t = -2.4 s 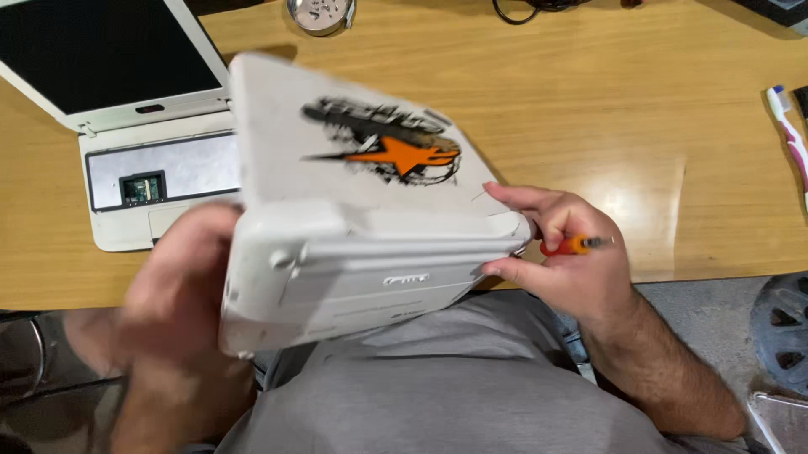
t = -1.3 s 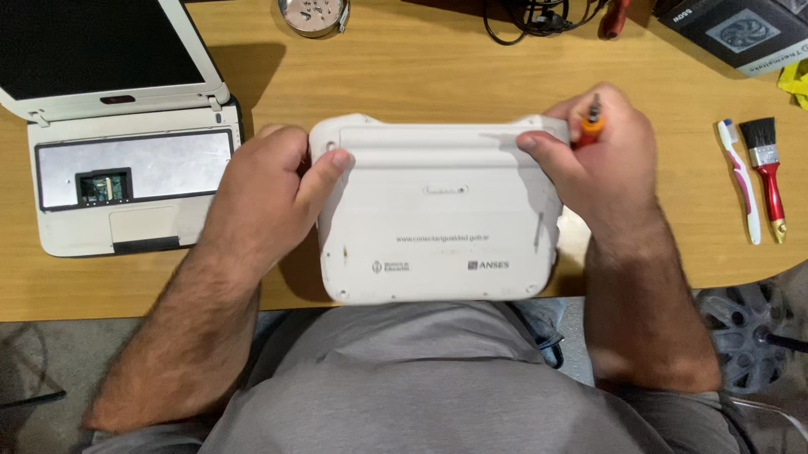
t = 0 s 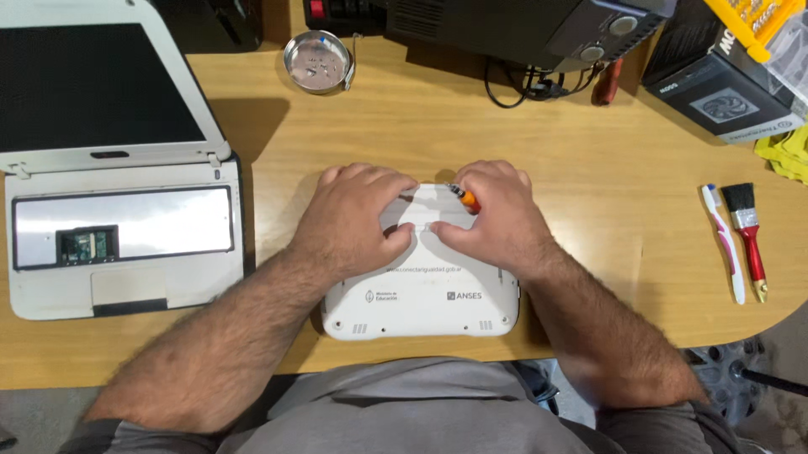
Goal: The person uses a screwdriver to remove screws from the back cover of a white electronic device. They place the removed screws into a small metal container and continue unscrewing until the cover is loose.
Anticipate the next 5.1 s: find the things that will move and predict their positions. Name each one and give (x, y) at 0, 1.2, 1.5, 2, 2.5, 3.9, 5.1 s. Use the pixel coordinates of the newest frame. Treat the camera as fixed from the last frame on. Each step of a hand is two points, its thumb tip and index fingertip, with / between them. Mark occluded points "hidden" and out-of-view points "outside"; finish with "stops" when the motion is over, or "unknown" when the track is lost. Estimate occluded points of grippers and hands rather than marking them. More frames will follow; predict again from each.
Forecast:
red and orange screwdriver: (468, 199) (494, 236) (507, 225) (508, 244) (538, 243) (524, 165) (530, 157)
long white battery pack: (427, 202) (437, 204) (442, 199) (442, 200) (471, 199) (646, 204) (646, 204)
left hand: (407, 227)/(412, 186) (402, 218)/(400, 206) (400, 207)/(399, 192) (404, 212)/(403, 190) (392, 204)/(383, 156) (350, 199)/(382, 173) (290, 188)/(306, 176)
right hand: (437, 230)/(471, 212) (470, 224)/(497, 223) (478, 204)/(503, 215) (461, 221)/(501, 218) (497, 223)/(535, 220) (500, 171)/(530, 162) (532, 148)/(532, 143)

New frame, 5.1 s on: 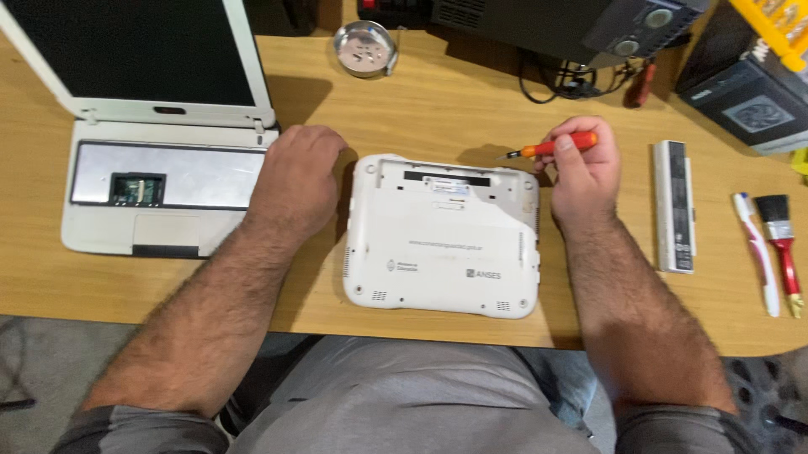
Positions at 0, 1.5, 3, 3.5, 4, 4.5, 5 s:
red and orange screwdriver: (558, 145) (539, 176) (532, 167) (530, 167) (523, 170) (527, 169) (530, 168)
small round metal dish: (365, 48) (365, 48) (365, 48) (365, 48) (365, 48) (365, 48) (386, 82)
open white netbook without keyboard: (169, 121) (221, 76) stops
left hand: (325, 159)/(341, 149) (390, 168)/(411, 162) (387, 166)/(407, 161) (389, 166)/(407, 162) (394, 171)/(408, 164) (366, 107)/(365, 71) (373, 110)/(367, 100)
right hand: (561, 135)/(561, 132) (520, 170)/(525, 174) (538, 167)/(529, 158) (541, 165)/(529, 153) (541, 161)/(529, 157) (531, 166)/(531, 154) (542, 161)/(535, 154)

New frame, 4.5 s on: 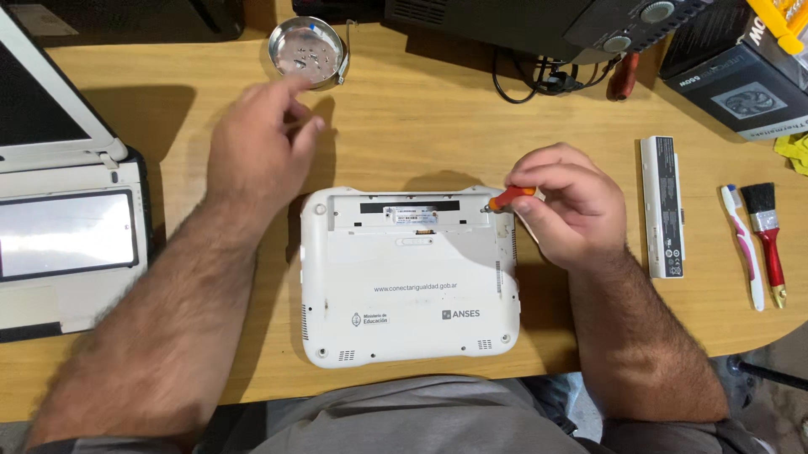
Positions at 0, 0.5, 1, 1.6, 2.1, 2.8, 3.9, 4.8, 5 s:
small round metal dish: (307, 52) (338, 93) (365, 128) (365, 127) (366, 128) (371, 120) (368, 126) stops
left hand: (317, 126)/(310, 83) (326, 128)/(317, 117) (342, 165)/(342, 143) (362, 200)/(359, 180) (330, 164)/(340, 146) (320, 144)/(342, 138) (368, 201)/(367, 192) (371, 206)/(370, 196) (371, 210)/(372, 199)
right hand: (514, 194)/(514, 180) (527, 187)/(518, 181) (536, 183)/(515, 177) (510, 195)/(516, 177) (508, 195)/(510, 181) (514, 185)/(515, 171) (509, 204)/(511, 188) (521, 196)/(508, 172) (500, 197)/(500, 180)

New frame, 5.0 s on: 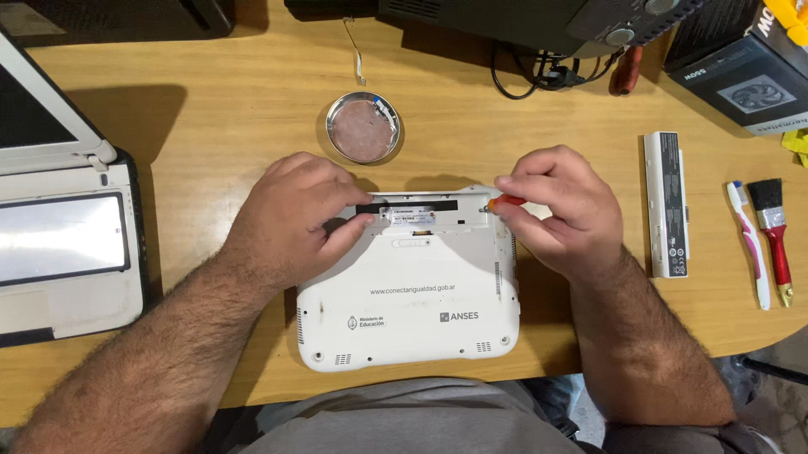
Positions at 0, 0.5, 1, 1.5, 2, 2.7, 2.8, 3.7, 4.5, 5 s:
red and orange screwdriver: (505, 202) (519, 198) (502, 204) (512, 195) (501, 205) (525, 199) (523, 203) (512, 217) (467, 216) (459, 213)
left hand: (367, 213)/(368, 202) (372, 220)/(372, 205) (372, 220)/(372, 204) (373, 222)/(372, 204) (373, 221)/(371, 205) (375, 222)/(374, 204) (394, 238)/(391, 207) (343, 146)/(339, 143) (378, 224)/(382, 209) (374, 224)/(382, 212)
right hand: (499, 199)/(498, 182) (526, 199)/(522, 173) (498, 205)/(498, 183) (516, 190)/(506, 175) (495, 206)/(497, 190) (557, 190)/(554, 192) (561, 199)/(562, 196) (541, 218)/(552, 217) (461, 227)/(477, 211) (455, 226)/(467, 210)

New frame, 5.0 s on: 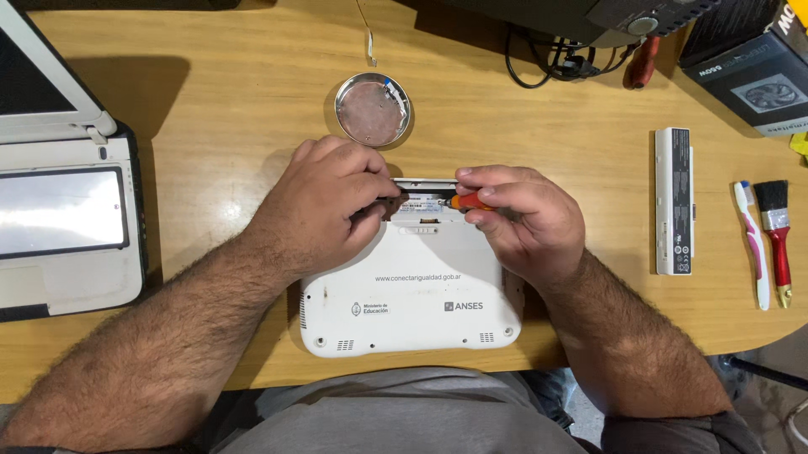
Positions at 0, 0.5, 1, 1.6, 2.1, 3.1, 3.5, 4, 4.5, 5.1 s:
red and orange screwdriver: (471, 201) (458, 202) (456, 196) (464, 200) (471, 190) (470, 190) (461, 200) (455, 199) (465, 196) (466, 193)
left hand: (381, 209)/(391, 197) (382, 205)/(394, 197) (382, 208)/(391, 194) (386, 209)/(390, 193) (382, 208)/(387, 199) (466, 198)/(471, 185) (474, 213)/(471, 175) (473, 211)/(478, 161) (469, 207)/(489, 139) (465, 215)/(490, 146)
right hand: (466, 214)/(479, 198) (467, 217)/(466, 204) (476, 186)/(463, 186) (488, 193)/(473, 188) (444, 199)/(447, 183) (476, 193)/(469, 177) (467, 200)/(462, 188) (459, 204)/(457, 189) (459, 205)/(457, 178) (468, 197)/(461, 169)

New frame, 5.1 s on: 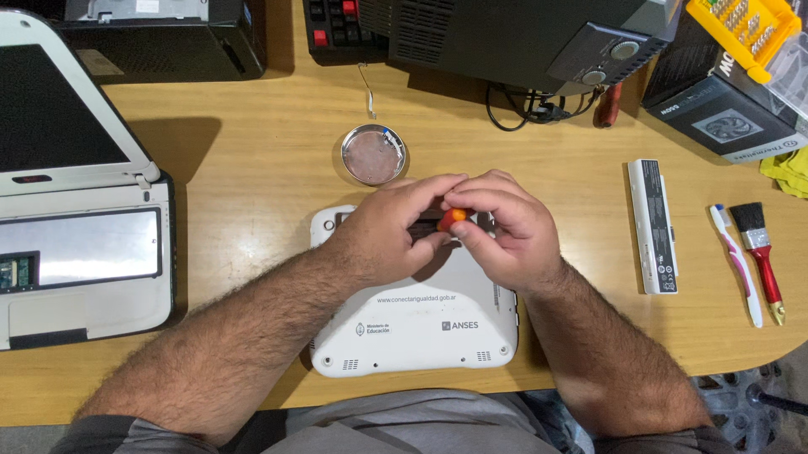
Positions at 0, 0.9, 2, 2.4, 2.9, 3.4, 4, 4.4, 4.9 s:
red and orange screwdriver: (452, 219) (453, 220) (466, 207) (437, 210) (378, 211) (348, 213) (347, 215) (342, 219) (330, 226)
left hand: (453, 239)/(470, 179) (407, 224)/(411, 216) (369, 164)/(368, 161) (345, 203)/(350, 199) (321, 208)/(335, 201) (302, 222)/(328, 208) (300, 223)/(326, 209) (299, 227)/(322, 215) (301, 226)/(323, 217)
right hand: (452, 222)/(445, 199) (452, 217)/(449, 198) (469, 211)/(484, 189) (430, 220)/(446, 186) (383, 221)/(386, 190) (344, 221)/(347, 198) (345, 221)/(344, 202) (336, 225)/(336, 207) (334, 226)/(323, 215)

